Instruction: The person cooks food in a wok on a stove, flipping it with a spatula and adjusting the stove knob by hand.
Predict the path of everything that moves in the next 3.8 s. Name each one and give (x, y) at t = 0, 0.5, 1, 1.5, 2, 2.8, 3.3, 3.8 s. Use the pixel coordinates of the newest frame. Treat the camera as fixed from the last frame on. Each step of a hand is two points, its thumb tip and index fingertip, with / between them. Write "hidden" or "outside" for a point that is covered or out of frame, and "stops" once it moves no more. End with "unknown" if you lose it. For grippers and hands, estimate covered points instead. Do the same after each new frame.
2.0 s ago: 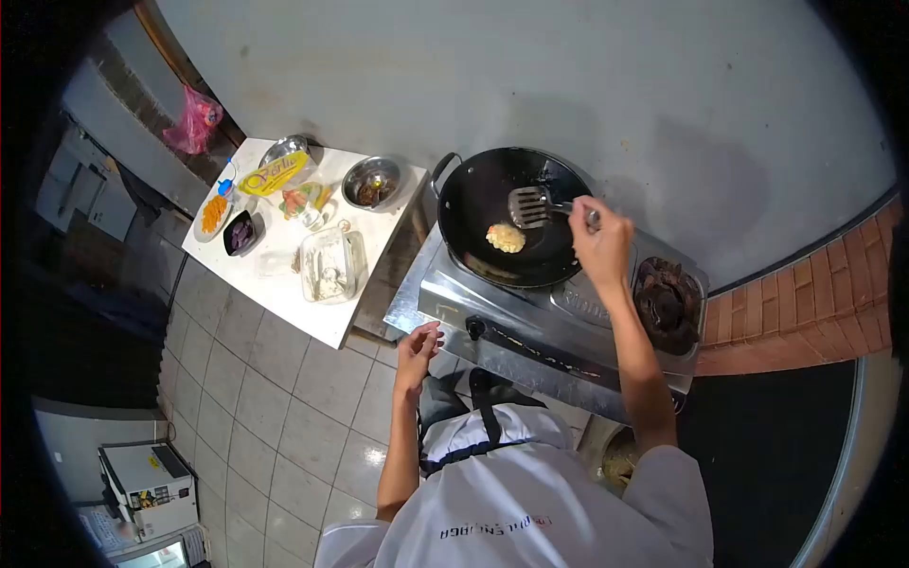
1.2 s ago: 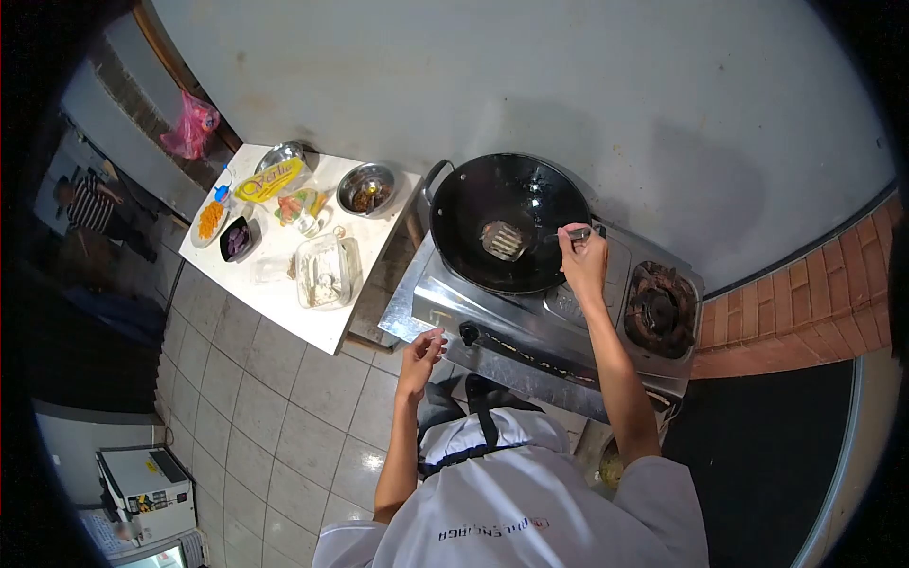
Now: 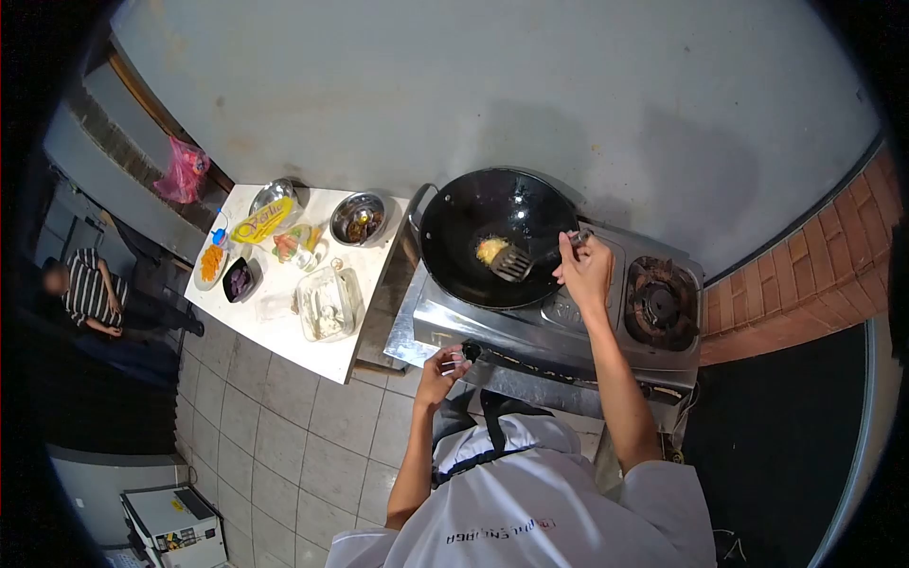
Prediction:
slotted metal spatula: (531, 261) (532, 260) (524, 261) (513, 250) (499, 251) (503, 255) (508, 246) (510, 250)
left hand: (469, 368)/(462, 348) (472, 360)/(461, 345) (471, 358)/(457, 345) (471, 349)/(456, 345) (466, 345)/(455, 343) (473, 355)/(461, 355) stops
right hand: (562, 236)/(564, 245) (564, 246)/(566, 248) (557, 260)/(559, 263) (551, 261)/(549, 258) (533, 247)/(532, 253) (530, 266)/(532, 261) (541, 252)/(543, 248) (535, 253)/(540, 251)

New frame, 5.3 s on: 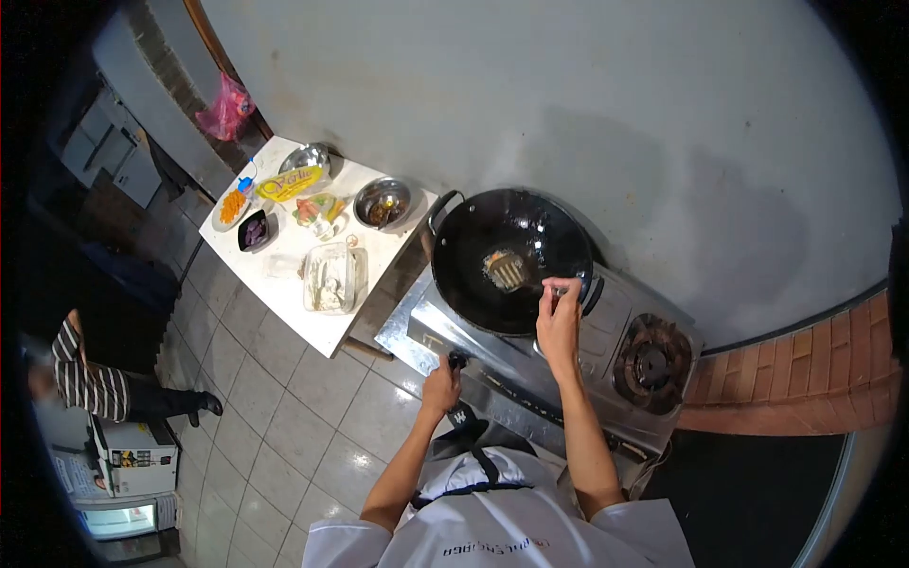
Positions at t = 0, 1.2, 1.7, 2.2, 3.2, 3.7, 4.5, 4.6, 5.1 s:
slotted metal spatula: (523, 278) (523, 281) (533, 270) (519, 275) (521, 276) (544, 273) (528, 275) (525, 272) (535, 260)
right hand: (548, 290)/(554, 286) (543, 287)/(551, 284) (565, 277)/(571, 275) (546, 282)/(552, 281) (541, 280)/(550, 277) (588, 261)/(591, 258) (563, 244)/(567, 245) (559, 245)/(562, 249) (567, 231)/(570, 241)

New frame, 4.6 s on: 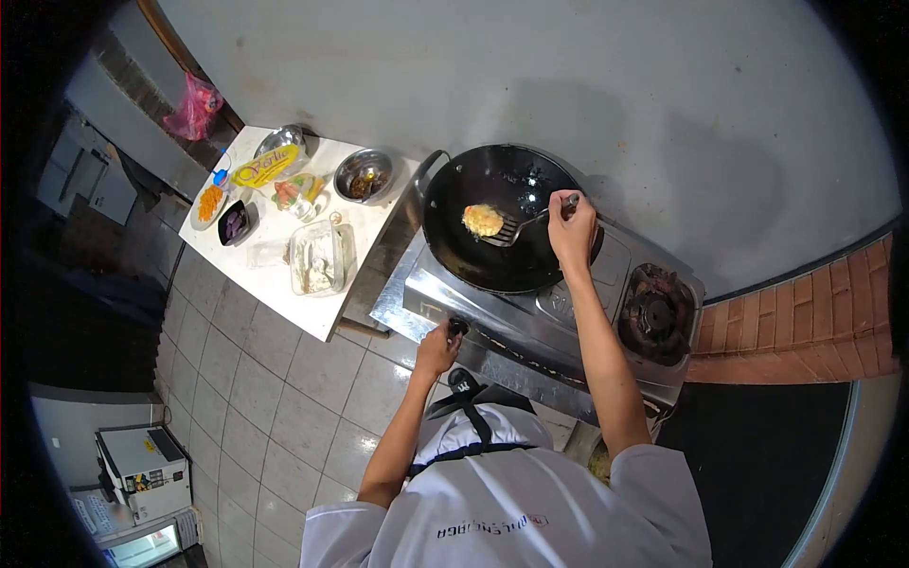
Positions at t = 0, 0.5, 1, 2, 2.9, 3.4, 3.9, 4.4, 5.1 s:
slotted metal spatula: (521, 226) (532, 212) (517, 195) (515, 233) stops
right hand: (555, 196)/(557, 200) (563, 179)/(566, 189) (542, 174)/(546, 177) (549, 233)/(559, 234) (544, 233)/(556, 231) (543, 229)/(554, 228) stops

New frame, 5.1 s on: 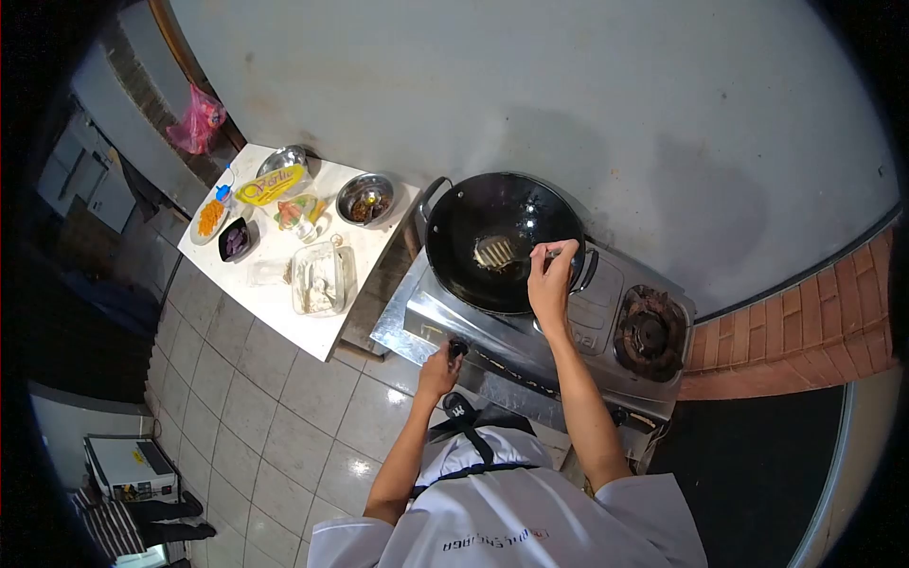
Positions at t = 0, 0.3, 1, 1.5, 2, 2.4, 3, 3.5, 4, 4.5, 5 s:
slotted metal spatula: (514, 254) (512, 252) (515, 259) (516, 260) (517, 263) (524, 259) (533, 254) (515, 252) (516, 250) (521, 254) (525, 254)
left hand: (461, 358)/(450, 346) (461, 356)/(449, 346) (462, 363)/(451, 355) (466, 367)/(453, 360) (462, 373)/(455, 370) (463, 375)/(457, 372) (455, 352)/(457, 354) (437, 350)/(439, 351) (447, 348)/(451, 346) (456, 353)/(450, 347) (457, 353)/(448, 349)
right hand: (541, 247)/(550, 249) (540, 245)/(549, 246) (549, 257)/(554, 259) (550, 259)/(555, 261) (548, 262)/(555, 263) (553, 257)/(558, 258) (568, 247)/(571, 246) (550, 255)/(549, 258) stops

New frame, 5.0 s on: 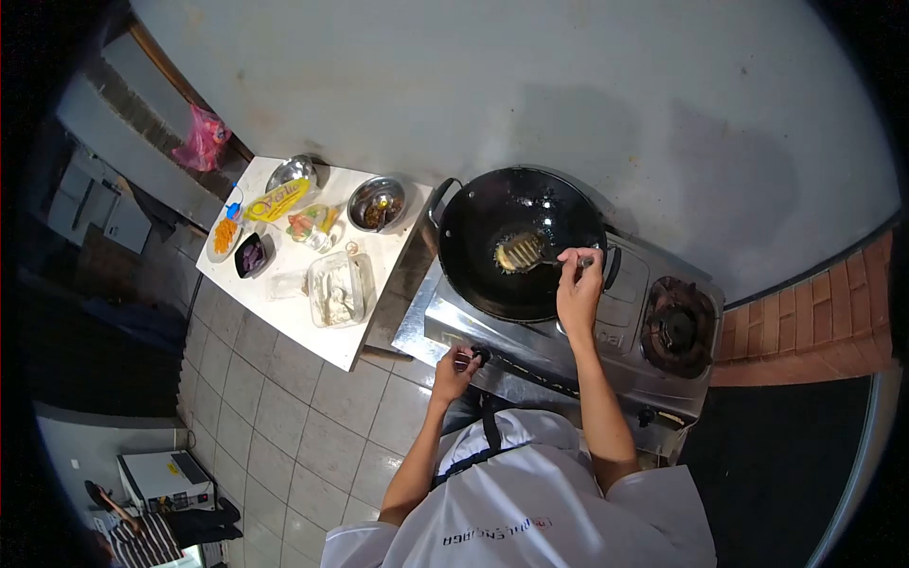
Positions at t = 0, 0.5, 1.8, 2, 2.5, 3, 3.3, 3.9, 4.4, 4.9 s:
slotted metal spatula: (541, 258) (548, 257) (543, 257) (569, 257) (550, 259) (563, 262) (560, 240) (572, 249) (566, 250) (562, 256)
small golden fritter: (516, 253) (516, 253) (516, 253) (516, 253) (510, 253) (509, 257) (501, 251) (499, 260) stops
right hand: (571, 254)/(572, 256) (587, 250)/(587, 251) (577, 253)/(580, 253) (602, 236)/(603, 239) (577, 220)/(582, 220) (588, 228)/(593, 227) (593, 207)/(597, 204) (596, 214)/(601, 215) (587, 222)/(593, 221) (583, 227)/(588, 226)

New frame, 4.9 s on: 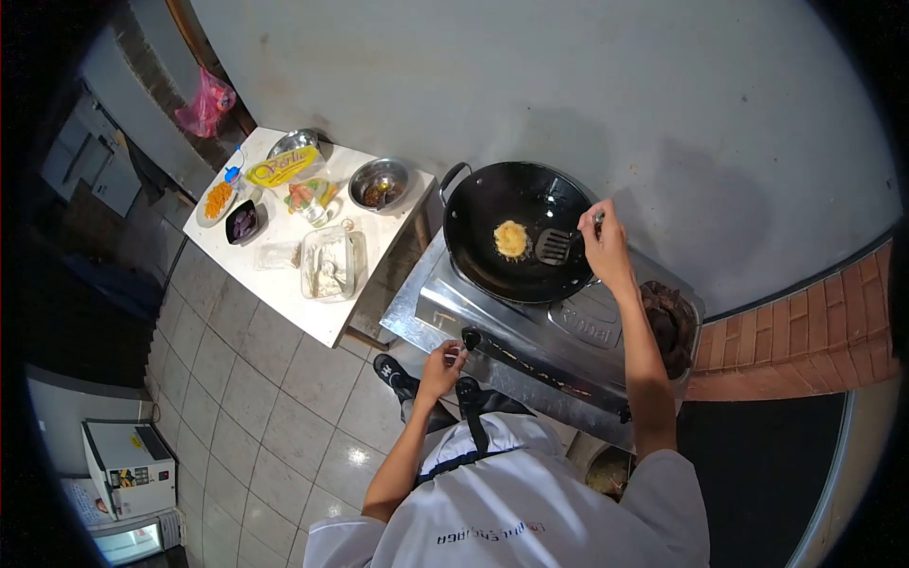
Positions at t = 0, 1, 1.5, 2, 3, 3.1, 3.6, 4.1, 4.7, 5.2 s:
slotted metal spatula: (567, 241) (552, 243) (541, 220) (542, 215) (536, 249) (537, 250) (537, 250) (538, 250) (575, 243) (549, 233)
small golden fritter: (510, 239) (508, 239) (496, 225) (518, 236) (518, 236) (518, 236) (518, 236) (518, 236) (518, 236) (503, 228)
right hand: (588, 216)/(593, 216) (586, 220)/(589, 221) (574, 195)/(577, 197) (579, 197)/(581, 198) (573, 249)/(577, 249) (571, 249)/(575, 249) (567, 250)/(572, 250) (567, 249)/(572, 251) (602, 228)/(605, 229) (577, 217)/(579, 219)

